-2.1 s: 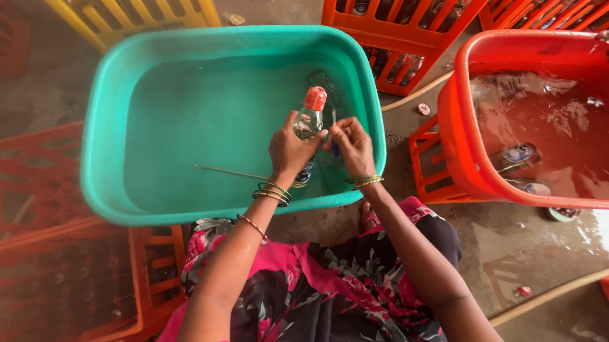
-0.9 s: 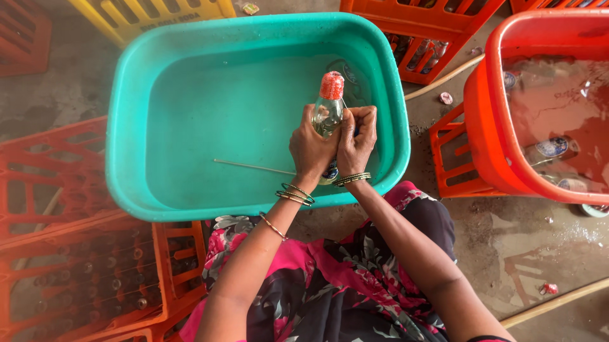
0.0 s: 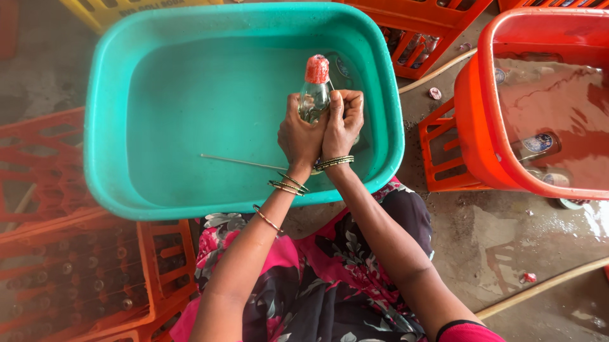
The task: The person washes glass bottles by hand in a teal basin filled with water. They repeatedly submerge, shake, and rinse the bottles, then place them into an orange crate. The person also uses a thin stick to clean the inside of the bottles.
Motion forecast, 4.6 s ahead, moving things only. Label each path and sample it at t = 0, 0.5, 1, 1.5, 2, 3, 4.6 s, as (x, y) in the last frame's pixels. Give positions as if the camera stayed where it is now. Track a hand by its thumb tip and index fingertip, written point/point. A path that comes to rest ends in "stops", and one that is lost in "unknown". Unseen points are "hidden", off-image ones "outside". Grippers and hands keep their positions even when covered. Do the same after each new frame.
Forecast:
clear glass bottle with blue label: (314, 115) (324, 109) (313, 111) (312, 119) (316, 120) (309, 112) (301, 125)
red foil bottle cap wrapper: (317, 69) (319, 55) (311, 59) (317, 74) (320, 72) (313, 63) (309, 83)
small knife with blue handle: (337, 100) (338, 94) (340, 88) (336, 106) (340, 107) (333, 88) (339, 102)
left hand: (332, 104)/(308, 101) (343, 95)/(330, 89) (334, 100)/(315, 95) (335, 113)/(316, 102) (335, 119)/(323, 101) (324, 108)/(299, 89) (318, 123)/(297, 99)
right hand: (335, 93)/(334, 102) (368, 81)/(364, 84) (339, 90)/(340, 87) (333, 98)/(336, 104) (334, 94)/(340, 99) (330, 79)/(332, 89) (325, 93)/(330, 91)

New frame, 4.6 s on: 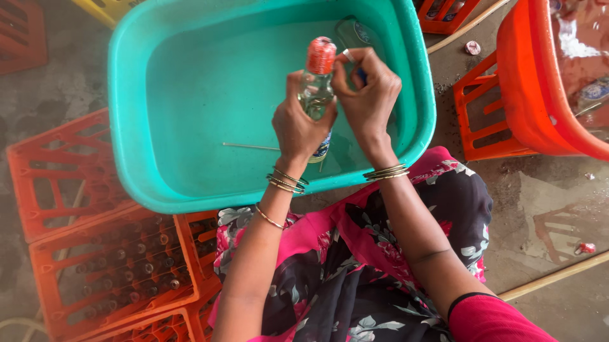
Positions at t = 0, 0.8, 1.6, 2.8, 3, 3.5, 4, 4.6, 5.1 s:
clear glass bottle with blue label: (317, 103) (323, 93) (246, 97) (369, 64) (356, 46) (389, 60) (403, 60) (404, 59) (409, 62)
red foil bottle cap wrapper: (321, 55) outside hidden hidden hidden hidden hidden hidden hidden
left hand: (335, 98)/(310, 75) (348, 93)/(322, 68) (230, 65)/(227, 64) (319, 96)/(325, 83) (319, 79)/(325, 69) (366, 81)/(344, 54) (390, 89)/(371, 49) (387, 91)/(382, 53) (390, 91)/(395, 53)
right hand: (339, 64)/(345, 61) outside (370, 184)/(364, 179) (332, 108)/(354, 79) (354, 84)/(374, 46) (392, 52)/(382, 46) (414, 43)/(390, 43) (416, 47)/(392, 46) (424, 43)/(393, 44)

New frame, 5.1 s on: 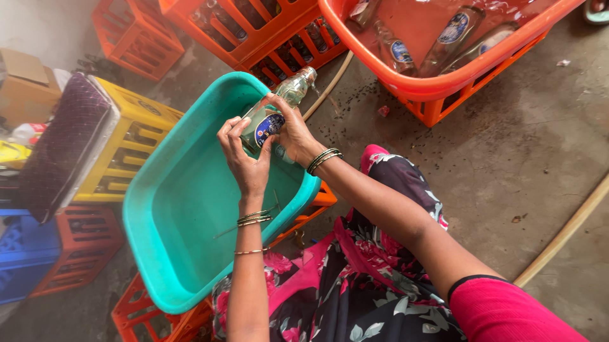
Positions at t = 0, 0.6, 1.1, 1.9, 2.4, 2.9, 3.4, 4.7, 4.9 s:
clear glass bottle with blue label: (277, 111) (278, 108) (279, 107) (277, 105) (278, 103) (244, 123) (257, 175) (292, 175) (290, 175)
left hand: (275, 138)/(247, 120) (277, 135)/(249, 117) (278, 134)/(250, 115) (275, 132)/(248, 112) (282, 120)/(253, 90) (238, 147)/(221, 140) (253, 199)/(242, 184) (291, 198)/(275, 183) (291, 198)/(274, 184)
right hand: (272, 96)/(275, 101) (275, 93)/(275, 97) (276, 91)/(276, 97) (275, 89)/(270, 95) (292, 81)/(272, 90) (258, 112)/(252, 120) (270, 150)/(264, 137) (316, 162)/(307, 154) (317, 163)/(307, 154)

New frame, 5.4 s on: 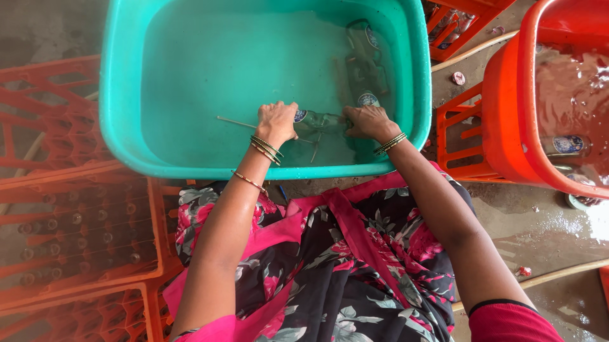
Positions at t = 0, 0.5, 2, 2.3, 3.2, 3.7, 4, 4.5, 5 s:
clear glass bottle with blue label: (313, 120) (313, 119) (316, 109) (337, 58) (339, 89) (338, 88) (346, 93) (357, 80) (421, 85)
left hand: (297, 140)/(291, 112) (296, 139)/(291, 112) (300, 129)/(295, 101) (341, 82)/(320, 50) (293, 65)/(305, 86) (287, 60)/(300, 80) (289, 60)/(302, 78) (308, 53)/(315, 64) (381, 59)/(379, 73)
right hand: (347, 133)/(346, 119) (347, 132)/(346, 118) (337, 107)/(346, 103) (345, 24)/(361, 18) (399, 67)/(405, 82) (396, 71)/(402, 86) (402, 75)/(406, 86) (418, 79)/(418, 75) (478, 85)/(483, 78)

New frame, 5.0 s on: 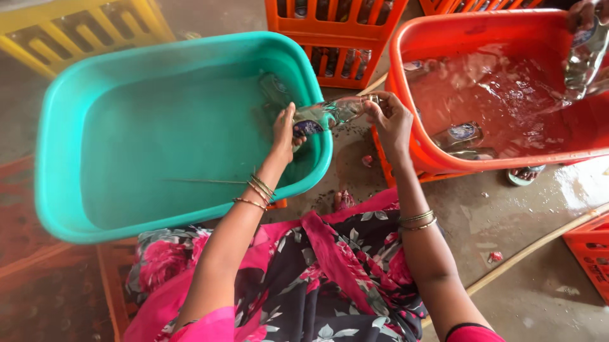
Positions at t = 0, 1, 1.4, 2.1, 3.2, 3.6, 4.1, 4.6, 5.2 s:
clear glass bottle with blue label: (329, 114) (341, 81) (343, 76) (347, 68) (237, 145) (241, 154) stops
left hand: (292, 101)/(298, 112) (326, 47)/(317, 52) (334, 40)/(321, 46) (348, 32)/(334, 36) (222, 168)/(215, 139) (234, 178)/(220, 157) (230, 181)/(219, 162) stops
right hand: (366, 103)/(372, 98) (370, 114)/(381, 97) (371, 113)/(382, 96) (372, 111)/(384, 94) (267, 138)/(262, 127) (272, 147)/(268, 135) (261, 156)/(258, 135) stops

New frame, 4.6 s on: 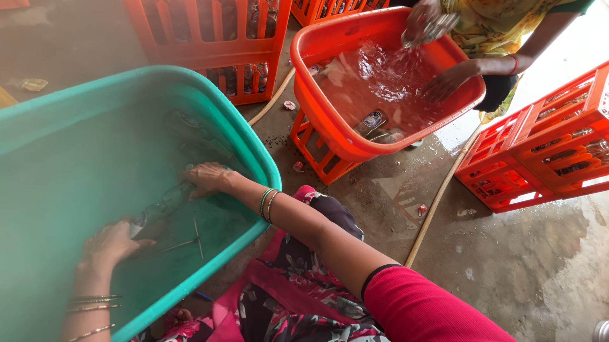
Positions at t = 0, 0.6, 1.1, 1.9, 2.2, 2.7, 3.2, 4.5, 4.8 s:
clear glass bottle with blue label: (158, 209) (156, 209) (156, 211) (168, 197) (156, 160) (152, 168) (149, 190) (156, 176) (160, 177)
left hand: (154, 245)/(132, 227) (151, 245)/(131, 225) (150, 252)/(128, 229) (162, 227)/(139, 200) (167, 189)/(127, 164) (80, 179)/(100, 182) (70, 193)/(91, 202) (96, 170)/(97, 167) (102, 169)/(104, 169)
right hand: (186, 203)/(173, 181) (186, 203)/(173, 181) (187, 203)/(174, 183) (191, 191)/(180, 175) (186, 147)/(175, 127) (191, 143)/(200, 140) (193, 159)/(201, 156) (214, 164)/(217, 154) (216, 166)/(219, 157)

